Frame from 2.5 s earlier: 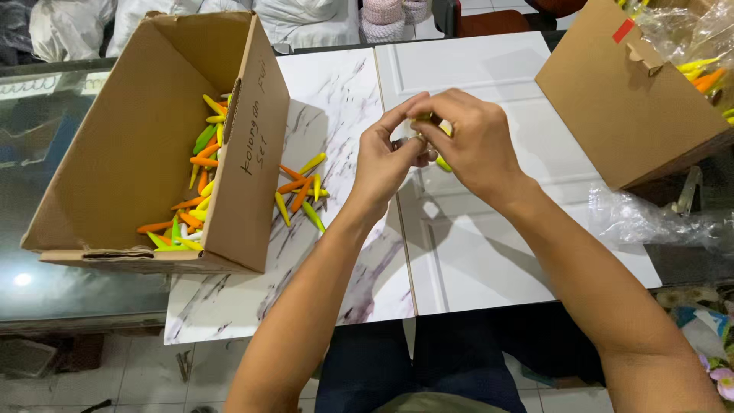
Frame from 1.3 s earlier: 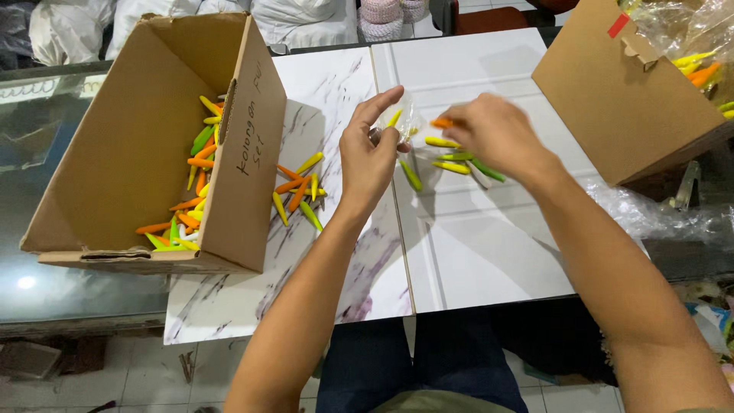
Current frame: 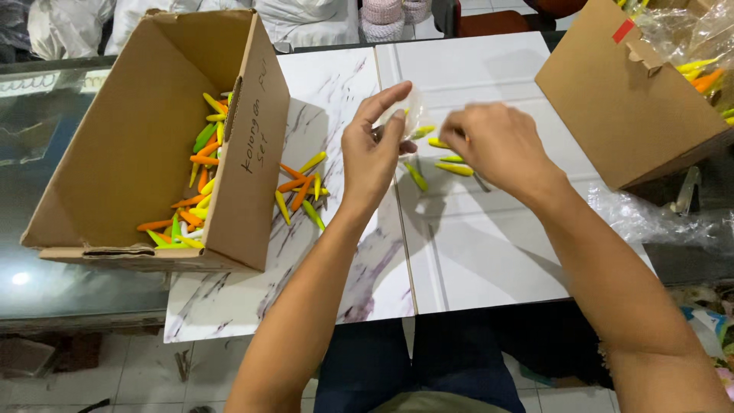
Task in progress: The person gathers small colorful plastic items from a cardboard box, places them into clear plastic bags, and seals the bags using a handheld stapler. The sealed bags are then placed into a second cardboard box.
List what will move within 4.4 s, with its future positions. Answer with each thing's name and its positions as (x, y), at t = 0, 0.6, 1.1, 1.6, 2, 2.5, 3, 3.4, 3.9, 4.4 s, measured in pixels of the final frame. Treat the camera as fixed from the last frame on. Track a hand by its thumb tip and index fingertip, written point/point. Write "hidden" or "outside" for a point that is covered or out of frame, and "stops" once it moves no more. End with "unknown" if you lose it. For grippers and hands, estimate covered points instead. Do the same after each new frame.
small clear plastic bag: (407, 118) (393, 115) (405, 128) (414, 142) (396, 129) (399, 121) (409, 128) (425, 129) stops
lime green plastic piece: (415, 176) (402, 169) (407, 116) hidden hidden hidden hidden hidden hidden hidden
yellow plastic piece: (423, 132) (423, 132) (423, 132) (423, 132) (423, 132) (425, 137) (399, 95) hidden hidden hidden
yellow plastic piece: hidden hidden hidden hidden hidden hidden hidden hidden (467, 129) (501, 123)
left hand: (396, 119)/(407, 82) (388, 126)/(401, 82) (394, 135)/(414, 91) (415, 141)/(425, 98) (382, 117)/(393, 87) (381, 116)/(394, 83) (407, 128)/(410, 83) (406, 135)/(421, 85) (398, 133)/(411, 86) (401, 130)/(416, 88)
right hand: (448, 135)/(450, 137) (417, 173)/(414, 170) (413, 109)/(411, 99) (418, 128)/(416, 135) (449, 139)/(443, 118) (441, 150)/(432, 134) (408, 109)/(404, 86) (417, 106)/(423, 112) (474, 132)/(466, 131) (507, 130)/(507, 127)

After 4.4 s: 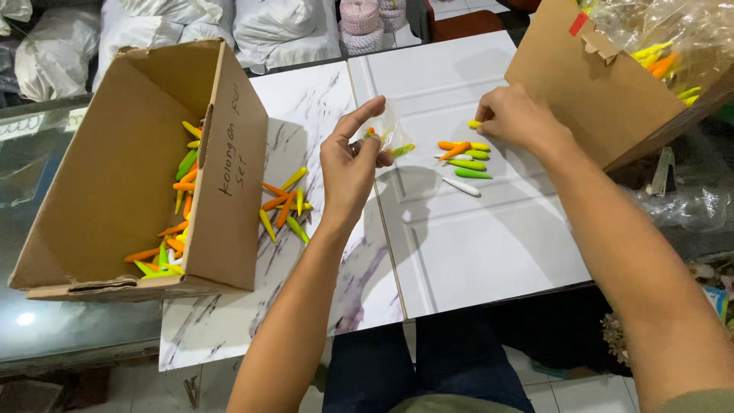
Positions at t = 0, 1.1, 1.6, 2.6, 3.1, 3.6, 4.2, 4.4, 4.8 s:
small clear plastic bag: (391, 138) (402, 156) (393, 147) (402, 156) (395, 132) (401, 119) (409, 102) (435, 94) (396, 103)
yellow plastic piece: (476, 124) hidden hidden (497, 106) (474, 115) (459, 120) (458, 48) hidden hidden
orange plastic piece: (455, 151) hidden (442, 143) (388, 126) (384, 126) (392, 133) (410, 85) hidden hidden
left hand: (372, 143)/(383, 100) (393, 144)/(394, 103) (377, 142)/(383, 104) (389, 142)/(390, 104) (377, 134)/(382, 100) (370, 137)/(401, 121) (408, 83)/(420, 57) (393, 88)/(436, 56) (375, 88)/(409, 79)
right hand: (482, 130)/(482, 128) (391, 138)/(395, 136) (447, 152)/(439, 143) (385, 136)/(387, 131) (410, 83)/(403, 88) (465, 132)/(462, 126) (440, 52)/(440, 41) (424, 71)/(413, 61) (410, 83)/(400, 77)

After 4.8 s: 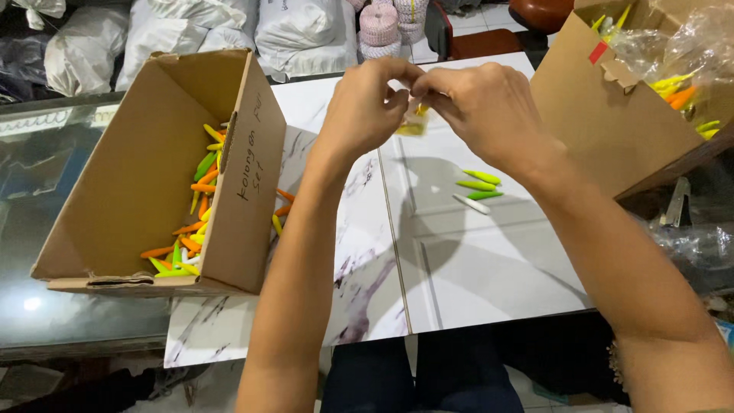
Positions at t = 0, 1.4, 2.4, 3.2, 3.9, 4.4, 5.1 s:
small clear plastic bag: (413, 115) (411, 147) (430, 152) (422, 147) (468, 167) (456, 179) (456, 198)
green plastic piece: (484, 195) (484, 195) (484, 195) (474, 153) (464, 146) hidden hidden
left hand: (393, 100)/(427, 92) (386, 130)/(417, 103) (406, 139)/(437, 94) (410, 128)/(440, 95) (423, 131)/(467, 95) (473, 145)/(479, 144) (472, 185)/(460, 179)
right hand: (427, 96)/(418, 90) (482, 178)/(473, 173) (426, 127)/(418, 122) (461, 168)/(461, 154) (471, 135)/(469, 134) (464, 116)/(483, 121) (468, 156)/(473, 158)

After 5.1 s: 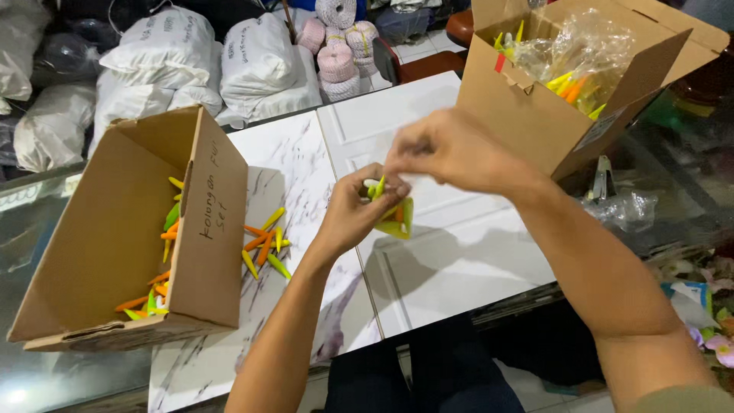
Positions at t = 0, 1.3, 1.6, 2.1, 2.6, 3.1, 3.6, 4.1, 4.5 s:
bunch of filled clear bags: (562, 69) (543, 53) (580, 53) (583, 58) (588, 58) (567, 44) (549, 7) (553, 12) (561, 15)
left hand: (407, 194)/(398, 190) (537, 63)/(492, 2) (610, 70)/outside (583, 61)/outside (597, 51)/(583, 46) (541, 24)/(544, 9) (507, 6)/outside (509, 12)/(510, 0) (513, 12)/outside
right hand: (389, 168)/(394, 170) (580, 101)/(554, 48) (608, 86)/(609, 66) (597, 85)/(600, 15) (589, 27)/(581, 35) (591, 37)/outside (574, 98)/(577, 97) (546, 99)/(570, 102) (560, 111)/(557, 117)

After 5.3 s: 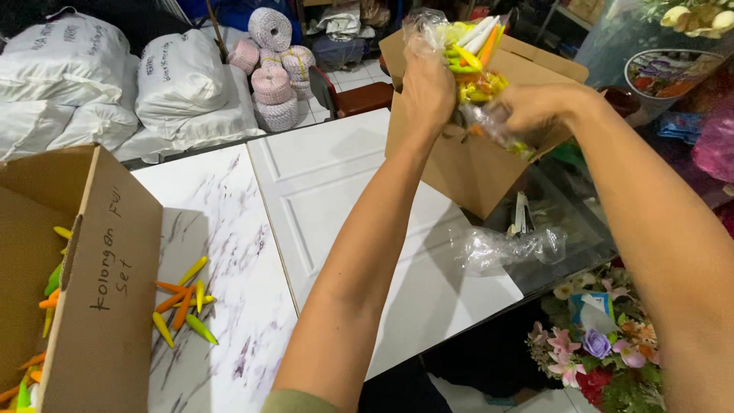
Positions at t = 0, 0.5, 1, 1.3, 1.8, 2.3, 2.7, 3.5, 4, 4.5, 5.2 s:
bunch of filled clear bags: (468, 60) (475, 63) (477, 74) (480, 80) (476, 65) (476, 105) (494, 121) (481, 116) stops
pack of empty clear bags: (493, 124) (476, 123) (486, 126) (490, 127) (498, 129) (525, 107) (560, 58) (558, 154) (557, 195) (544, 208) (544, 208)
left hand: (428, 61)/(435, 57) (434, 56)/(435, 49) (439, 63)/(443, 53) (448, 62)/(447, 55) (439, 66)/(443, 58) (450, 116)/(458, 74) (506, 120)/(468, 61) (422, 79)/(394, 60) (400, 218)/(412, 192) (282, 234)/(284, 253) (123, 227)/(138, 266)
right hand: (501, 139)/(498, 136) (509, 128)/(498, 135) (485, 138)/(484, 135) (489, 139)/(494, 138) (503, 133)/(501, 116) (552, 107)/(534, 107) (554, 64)/(560, 60) unknown

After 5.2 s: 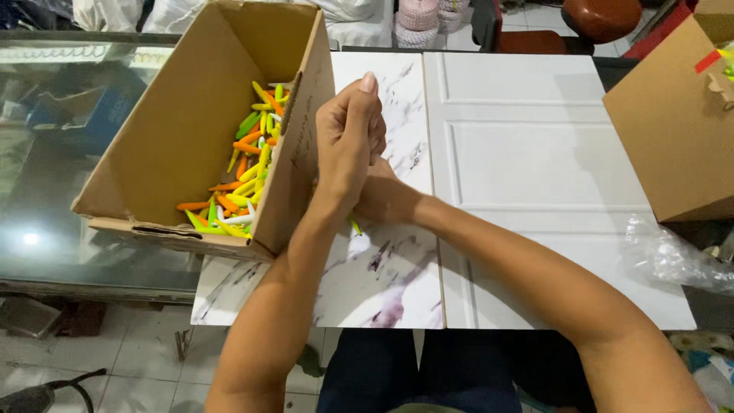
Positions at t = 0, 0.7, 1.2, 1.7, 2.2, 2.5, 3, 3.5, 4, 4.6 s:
handful of yellow and orange plastic pieces: hidden hidden hidden (365, 206) (388, 203) (406, 199) (400, 159) (428, 135) (449, 158) (487, 148)
lime green plastic piece: (356, 226) (356, 226) (356, 226) (356, 226) (400, 196) (415, 202) (431, 198) (445, 195) (496, 166) hidden
left hand: (371, 82)/(361, 129) (381, 91)/(380, 134) (371, 76)/(367, 124) (358, 170)/(358, 156) (394, 215)/(384, 170) (392, 214)/(390, 192) (402, 163)/(405, 155) (415, 108)/(423, 99) (445, 125)/(458, 121) (474, 132)/(492, 125)
right hand: (353, 197)/(374, 202) (333, 249)/(336, 189) (340, 219)/(345, 222) (462, 206)/(451, 185) (400, 206)/(388, 167) (412, 218)/(406, 184) (413, 206)/(414, 195) (451, 215)/(441, 181) (496, 144)/(492, 133) (471, 165)/(478, 141)

